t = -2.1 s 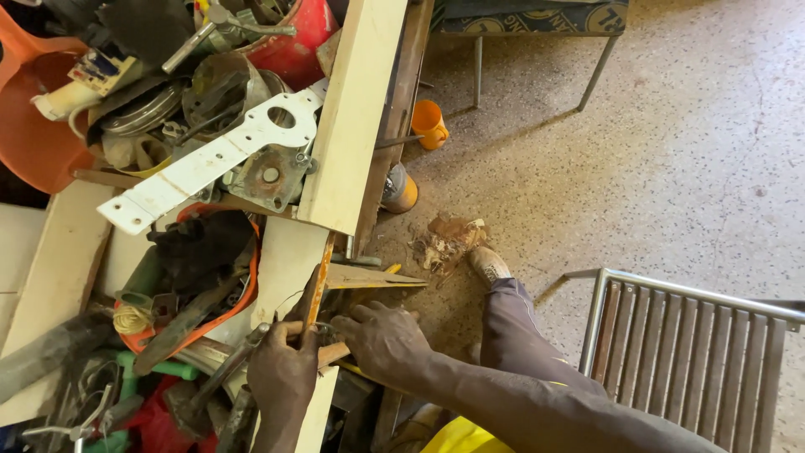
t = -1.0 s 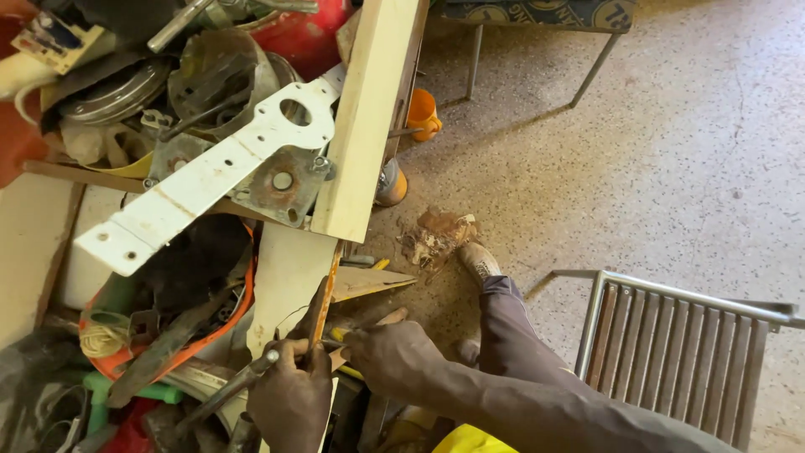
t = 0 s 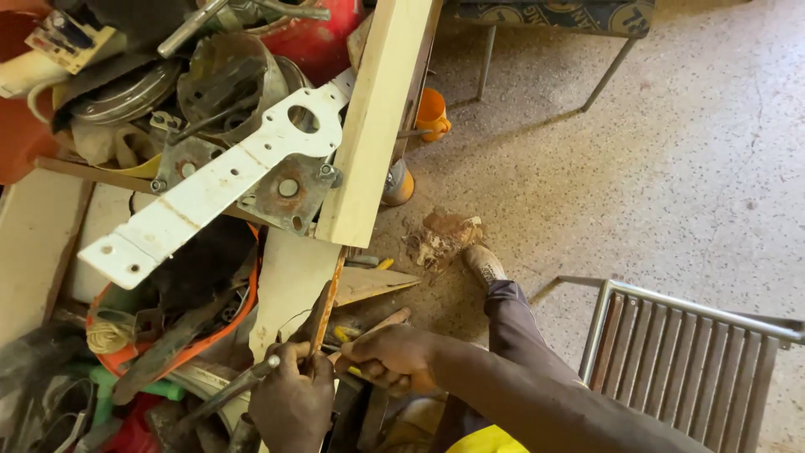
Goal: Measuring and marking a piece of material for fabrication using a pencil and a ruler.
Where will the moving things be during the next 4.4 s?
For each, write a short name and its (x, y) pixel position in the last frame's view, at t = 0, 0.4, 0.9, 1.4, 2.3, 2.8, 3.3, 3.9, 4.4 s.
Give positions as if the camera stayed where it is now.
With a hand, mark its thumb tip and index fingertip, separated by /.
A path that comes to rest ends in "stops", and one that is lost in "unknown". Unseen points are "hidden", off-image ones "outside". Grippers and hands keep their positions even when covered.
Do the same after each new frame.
left hand: (318, 352)/(306, 352) (321, 350)/(308, 348) (317, 347)/(305, 346) (315, 352)/(305, 347) (305, 356)/(305, 347) (305, 351)/(306, 348) (301, 351)/(300, 346) stops
right hand: (350, 355)/(347, 352) (356, 360)/(352, 336) (352, 353)/(351, 359) (358, 368)/(357, 357) (344, 356)/(358, 361) (360, 370)/(357, 353) (345, 358)/(345, 368) (342, 355)/(337, 360) (348, 371)/(349, 355)

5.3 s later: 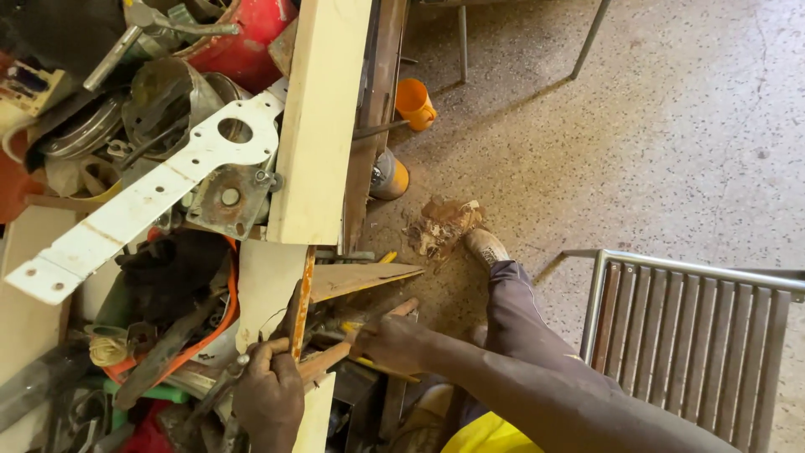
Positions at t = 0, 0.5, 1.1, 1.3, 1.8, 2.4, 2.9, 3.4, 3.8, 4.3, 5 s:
screwdriver with metal shaft: (342, 336) (337, 323) (332, 331) (332, 329) (325, 328) (323, 323) (323, 322) stops
left hand: (281, 354)/(285, 345) (297, 345)/(280, 335) (302, 327)/(287, 327) (302, 327)/(287, 328) (303, 326)/(288, 328) (303, 324)/(290, 328) (300, 327)/(287, 327) (296, 338)/(282, 317) (294, 339)/(288, 315) (292, 342)/(285, 322) (295, 335)/(287, 316)
right hand: (354, 342)/(360, 355) (343, 331)/(342, 320) (337, 341)/(321, 318) (337, 338)/(323, 318) (339, 334)/(323, 315) (341, 336)/(326, 312) (329, 329)/(324, 327) (333, 323)/(340, 318) (331, 328)/(334, 313) (331, 330)/(340, 321) (329, 319)/(339, 337)

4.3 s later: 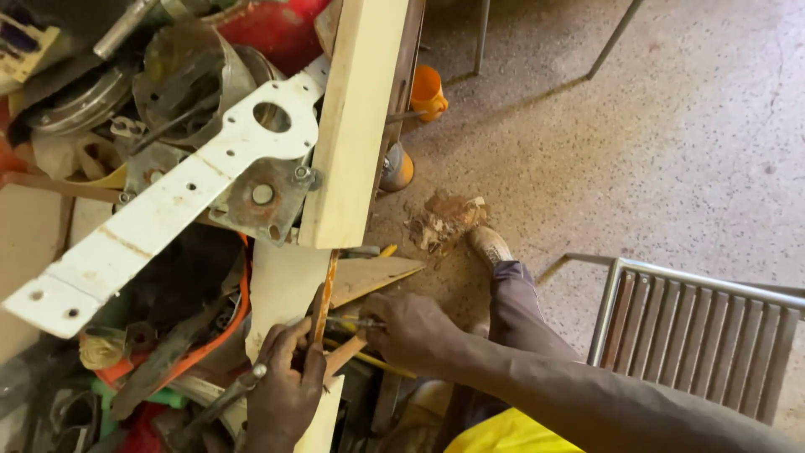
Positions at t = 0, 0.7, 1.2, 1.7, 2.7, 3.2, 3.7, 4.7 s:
right hand: (360, 338)/(368, 328) (356, 325)/(363, 345) (361, 329)/(370, 318) (361, 336)/(369, 332) (352, 332)/(365, 322) (353, 332)/(351, 327) (353, 311)/(362, 333) (349, 325)/(356, 326)

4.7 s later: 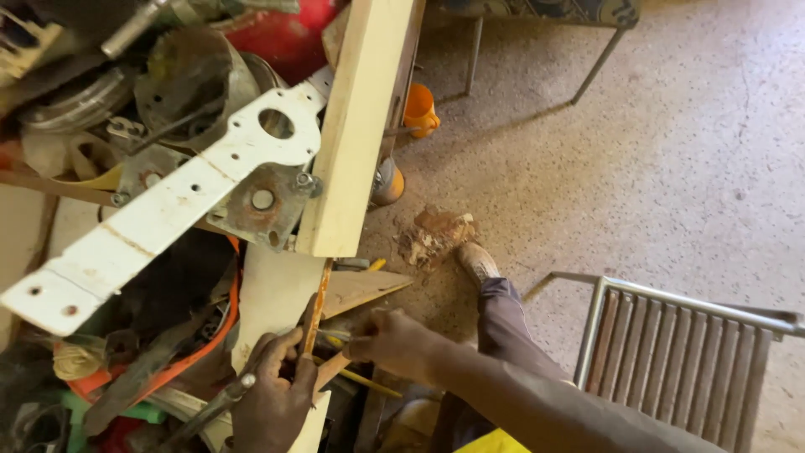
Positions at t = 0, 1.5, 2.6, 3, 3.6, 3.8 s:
left hand: (310, 352)/(298, 333) (303, 352)/(299, 326) (290, 354)/(297, 328) stops
right hand: (347, 343)/(354, 344) (343, 329)/(339, 338) (355, 350)/(346, 325) (344, 328)/(341, 350) (341, 342)/(347, 345) (337, 335)/(343, 362)

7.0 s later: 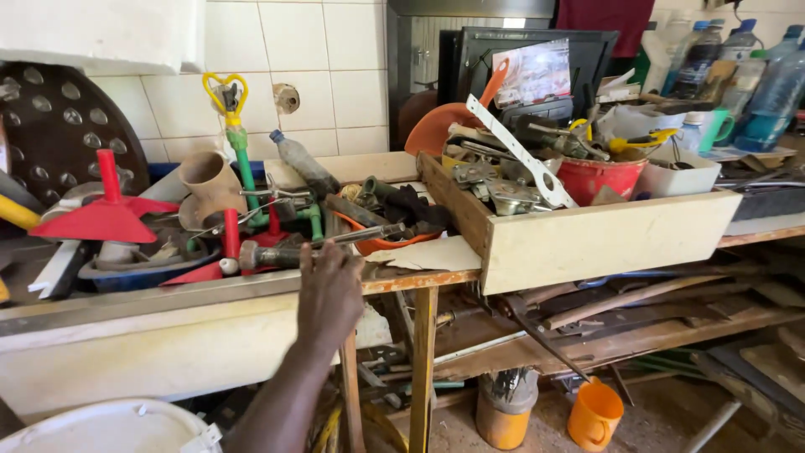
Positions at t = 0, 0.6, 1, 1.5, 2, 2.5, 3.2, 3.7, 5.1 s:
screwdriver with metal shaft: hidden hidden hidden (434, 355) (413, 330) (404, 326) (393, 320) (402, 316) hidden
left hand: (361, 277)/(364, 269) (381, 293)/(369, 287) (375, 312)/(371, 280) (387, 306)/(385, 286) (383, 303)/(378, 288) (372, 298)/(378, 290) (381, 296)/(376, 289) (374, 290)/(376, 290) (375, 292)/(377, 291)

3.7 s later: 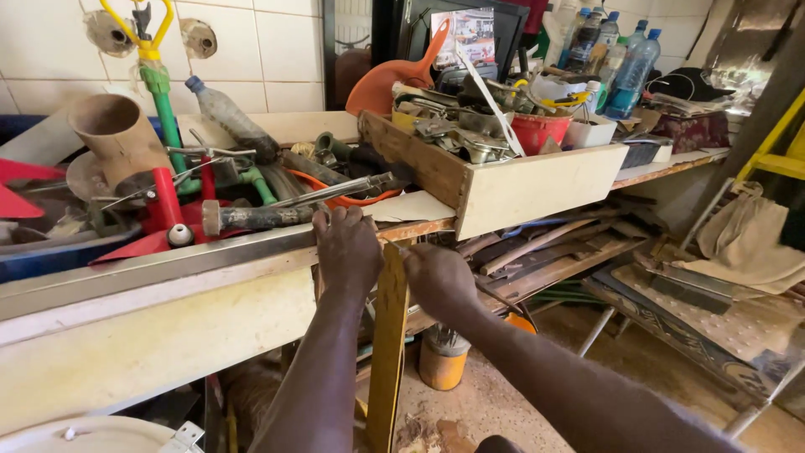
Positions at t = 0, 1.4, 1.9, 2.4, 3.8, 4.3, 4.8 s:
right hand: (404, 260)/(407, 261) (399, 269)/(408, 260) (395, 266)/(398, 271) (394, 243)/(386, 253) (397, 261)/(396, 255) (398, 257)/(403, 251) (395, 242)/(381, 248)

